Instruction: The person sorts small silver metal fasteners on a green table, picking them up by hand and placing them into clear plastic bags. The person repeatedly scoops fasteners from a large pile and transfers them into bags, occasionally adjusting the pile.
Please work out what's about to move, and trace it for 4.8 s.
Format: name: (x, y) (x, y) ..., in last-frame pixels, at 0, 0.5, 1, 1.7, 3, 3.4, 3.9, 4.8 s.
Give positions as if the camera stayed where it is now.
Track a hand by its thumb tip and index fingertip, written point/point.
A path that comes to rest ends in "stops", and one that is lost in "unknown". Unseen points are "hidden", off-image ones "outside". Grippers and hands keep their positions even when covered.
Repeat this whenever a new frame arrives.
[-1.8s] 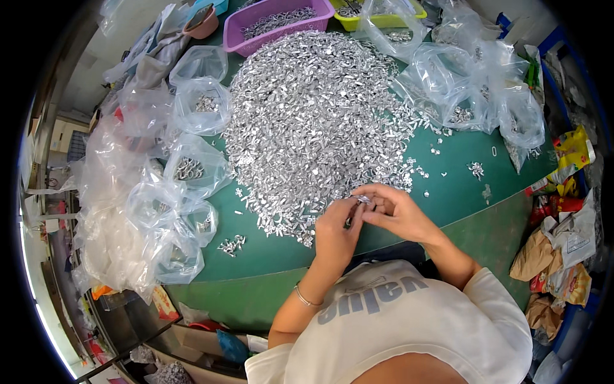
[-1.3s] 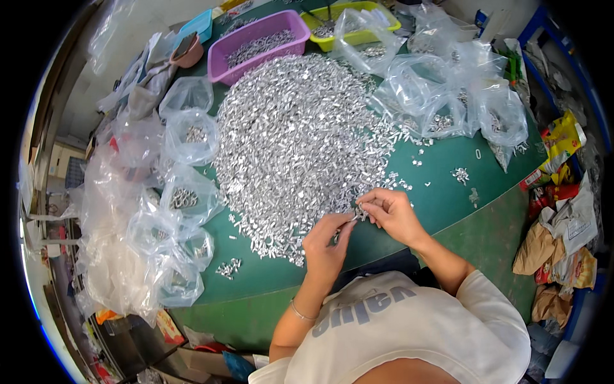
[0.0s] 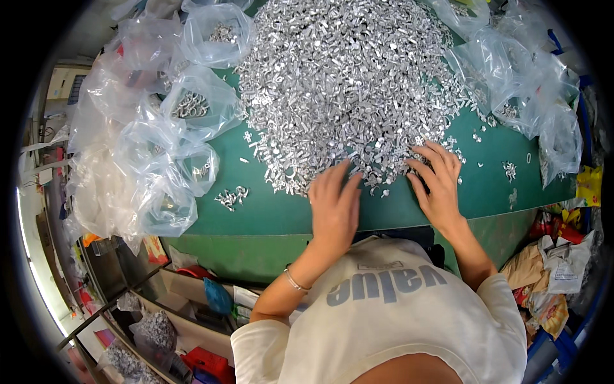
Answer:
handful of mixed silver fasteners: hidden hidden hidden hidden hidden (430, 166) (436, 165) (469, 146)
left hand: (353, 190)/(358, 173) (364, 191)/(368, 175) (342, 189)/(347, 175) (361, 198)/(367, 177) (395, 218)/(397, 190) (395, 215)/(405, 203) (392, 218)/(405, 205) (391, 210)/(401, 201)
right hand: (408, 179)/(406, 164) (409, 185)/(408, 171) (414, 185)/(410, 178) (396, 204)/(394, 184) (411, 220)/(416, 187) (447, 203)/(457, 177) (428, 193)/(427, 180) (430, 174)/(427, 159)

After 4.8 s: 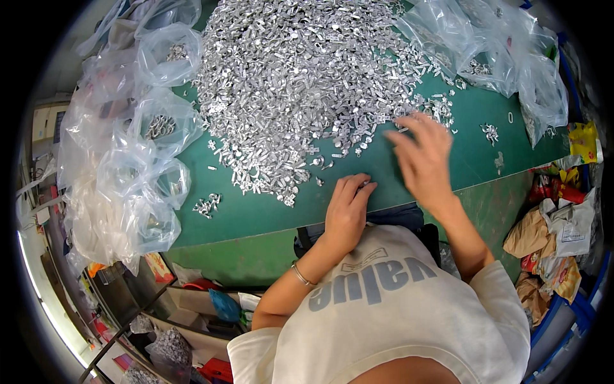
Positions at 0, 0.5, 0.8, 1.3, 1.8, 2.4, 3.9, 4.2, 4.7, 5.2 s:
small cluster of round silver fasteners: (365, 184) (367, 183) (364, 184) (363, 180) (358, 181) (358, 184) (358, 184) (360, 182) (361, 181) (353, 191)
left hand: (365, 194)/(373, 184) (359, 178)/(363, 155) (352, 185)/(359, 166) (363, 195)/(368, 177) (356, 188)/(356, 171) (341, 156)/(340, 146) (334, 172)/(333, 163) (352, 181)/(355, 168) (363, 194)/(367, 176) (326, 186)/(324, 171)
right hand: (399, 150)/(392, 135) (384, 182)/(375, 163) (385, 168)/(371, 148) (409, 162)/(391, 145) (377, 161)/(365, 140) (372, 161)/(357, 145) (397, 175)/(392, 156) (396, 169)/(393, 149) (386, 191)/(378, 167) (357, 185)/(345, 161)

